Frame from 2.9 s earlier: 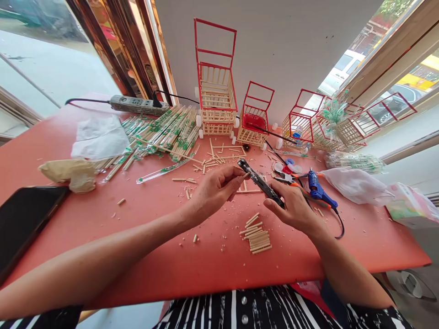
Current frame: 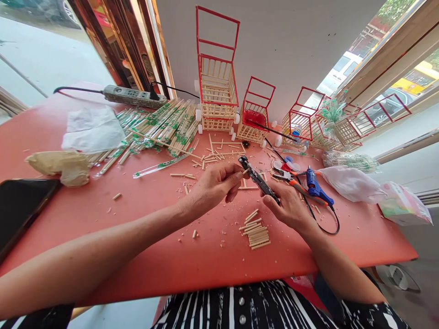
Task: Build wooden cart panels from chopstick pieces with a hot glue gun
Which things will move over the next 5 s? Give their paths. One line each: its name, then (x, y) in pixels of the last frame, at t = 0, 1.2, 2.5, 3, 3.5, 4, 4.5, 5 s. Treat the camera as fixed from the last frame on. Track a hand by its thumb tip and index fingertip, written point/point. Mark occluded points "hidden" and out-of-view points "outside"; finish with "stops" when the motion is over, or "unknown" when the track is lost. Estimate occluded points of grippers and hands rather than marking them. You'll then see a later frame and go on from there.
black cutting shears: (259, 179) (255, 177) (270, 173) (259, 176) (260, 177) (259, 179) (261, 178) (261, 173)
right hand: (259, 195)/(266, 201) (255, 190)/(266, 197) (271, 181)/(266, 197) (262, 189)/(261, 197) (262, 192)/(262, 197) (260, 193)/(266, 199) (262, 189)/(275, 200) (266, 186)/(265, 197)

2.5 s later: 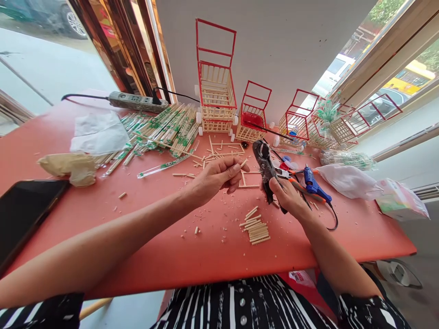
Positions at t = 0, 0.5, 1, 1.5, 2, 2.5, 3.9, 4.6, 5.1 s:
black cutting shears: (268, 171) (257, 173) (258, 175) (258, 176) (259, 175) (259, 171) (256, 177) stops
left hand: (250, 165)/(246, 173) (250, 164)/(247, 175) (251, 165)/(247, 176) (250, 167)/(246, 178) (251, 169)/(247, 180) (247, 166)/(243, 175) (246, 169)/(244, 180) stops
right hand: (268, 177)/(265, 194) (260, 186)/(260, 194) (260, 188)/(261, 194) (258, 189)/(265, 196) (260, 185)/(274, 196) (264, 182)/(264, 194) (254, 190)/(272, 196) (254, 189)/(267, 193) (257, 191)/(270, 198)

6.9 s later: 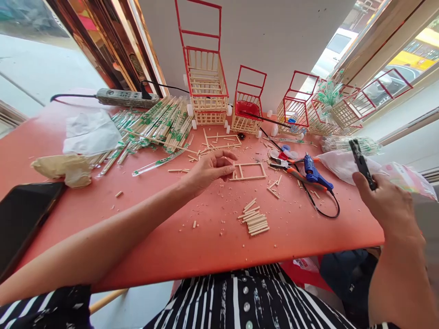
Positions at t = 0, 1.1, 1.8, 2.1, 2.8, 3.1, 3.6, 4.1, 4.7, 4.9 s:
black cutting shears: (363, 167) (358, 197) stops
short wooden chopstick piece: (234, 164) (252, 164) (247, 168) stops
left hand: (241, 170)/(235, 161) (251, 162)/(248, 162) (238, 158)/(241, 161) (238, 160)/(240, 163) (237, 163)/(240, 167) (237, 163)/(240, 166) stops
right hand: (355, 176)/(356, 183) (254, 164)/(258, 168) (248, 168)/(251, 174) stops

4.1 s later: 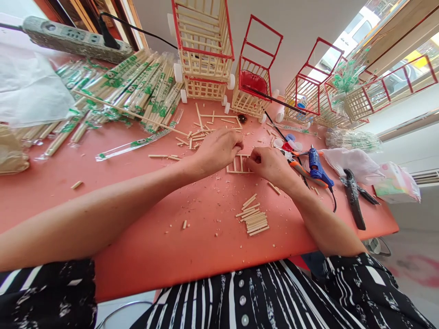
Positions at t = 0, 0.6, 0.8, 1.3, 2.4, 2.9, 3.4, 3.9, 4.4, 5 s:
short wooden chopstick piece: (246, 162) (246, 161) (246, 161) (259, 141) (265, 147) (246, 156) (242, 150) stops
blue hot glue gun: (316, 166) (316, 166) (316, 166) (316, 166) (315, 170) (376, 152) (301, 156) (295, 158) stops
left hand: (237, 147)/(241, 150) (236, 148)/(239, 153) (236, 148)/(239, 153) (258, 143)/(264, 144) (270, 156)/(264, 157) (258, 165)/(248, 161) (245, 154)/(246, 155) stops
right hand: (249, 160)/(250, 165) (248, 160)/(250, 166) (248, 160)/(250, 166) (260, 137)/(261, 149) (309, 181)/(312, 168) (358, 159)/(345, 158) (307, 168)/(281, 178) (299, 170)/(285, 189) (295, 170)/(281, 183) (295, 170)/(286, 187)

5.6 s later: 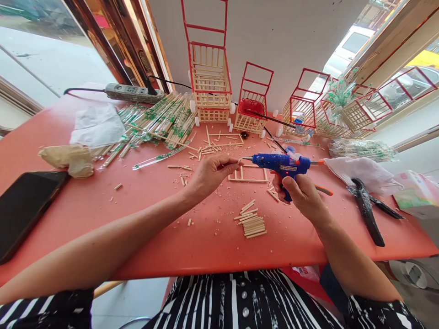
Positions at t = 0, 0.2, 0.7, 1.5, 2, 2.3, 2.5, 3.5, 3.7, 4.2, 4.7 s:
short wooden chopstick piece: (239, 163) (240, 164) (240, 164) (237, 160) (231, 155) stops
left hand: (240, 164)/(244, 167) (239, 166)/(243, 169) (240, 167)/(243, 170) (243, 165)/(239, 163) (236, 155)/(233, 158) (239, 153)/(231, 158) (239, 153)/(231, 159) (237, 153)/(231, 158) (237, 153)/(231, 159) (238, 154)/(230, 160) (238, 154)/(228, 162)
right hand: (281, 173)/(278, 190) (276, 175)/(278, 192) (275, 175)/(280, 191) (277, 176)/(276, 190) (274, 178)/(273, 190) (271, 182)/(272, 192) stops

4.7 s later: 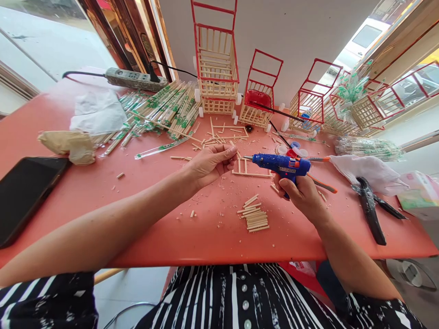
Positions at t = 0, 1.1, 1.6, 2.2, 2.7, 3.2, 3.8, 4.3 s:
short wooden chopstick piece: (236, 150) (242, 158) (252, 170) (256, 177) (258, 179) (258, 178) (277, 168) (278, 165)
blue hot glue gun: (283, 164) (321, 173) (323, 174) stops
left hand: (245, 147)/(234, 155) (256, 165)/(240, 170) (263, 173)/(252, 175) (260, 181)/(257, 182) (260, 183)/(259, 184) (268, 184)/(260, 181) (239, 159)/(244, 160) (238, 159)/(240, 159)
right hand: (275, 177)/(280, 190) (322, 181)/(321, 168) (305, 168)/(302, 168) (258, 178)/(253, 170) (254, 184)/(251, 173) (256, 181)/(257, 168) (276, 167)/(271, 162) (276, 167)/(271, 160)

